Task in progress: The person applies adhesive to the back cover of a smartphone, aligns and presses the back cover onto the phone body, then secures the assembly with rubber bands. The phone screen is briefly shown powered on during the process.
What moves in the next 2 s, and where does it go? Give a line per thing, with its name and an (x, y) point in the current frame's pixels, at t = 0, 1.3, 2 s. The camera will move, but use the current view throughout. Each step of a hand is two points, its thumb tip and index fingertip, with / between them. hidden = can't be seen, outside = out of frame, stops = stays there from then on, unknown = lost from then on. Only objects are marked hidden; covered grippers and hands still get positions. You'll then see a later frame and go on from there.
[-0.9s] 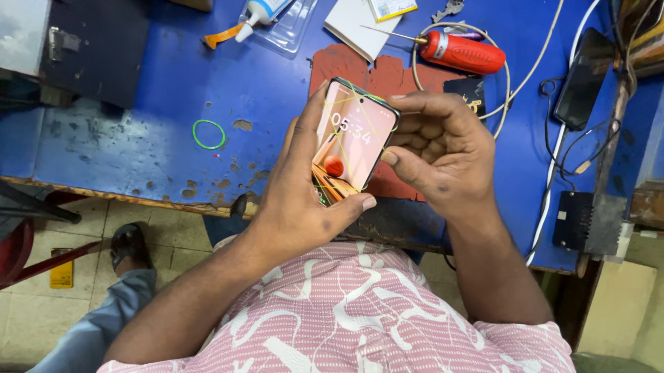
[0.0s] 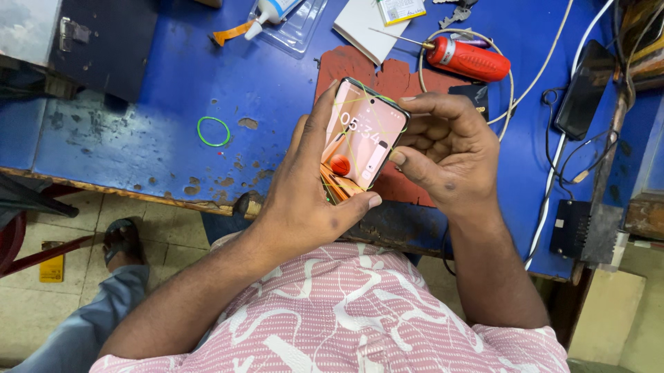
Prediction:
smartphone wrapped in rubber bands: (356, 143) (373, 120) (378, 120)
left hand: (373, 198)/(328, 83) (320, 133)/(339, 86) (351, 177)/(361, 109)
right hand: (394, 156)/(412, 106) (381, 155)/(369, 121) (384, 157)/(372, 120)

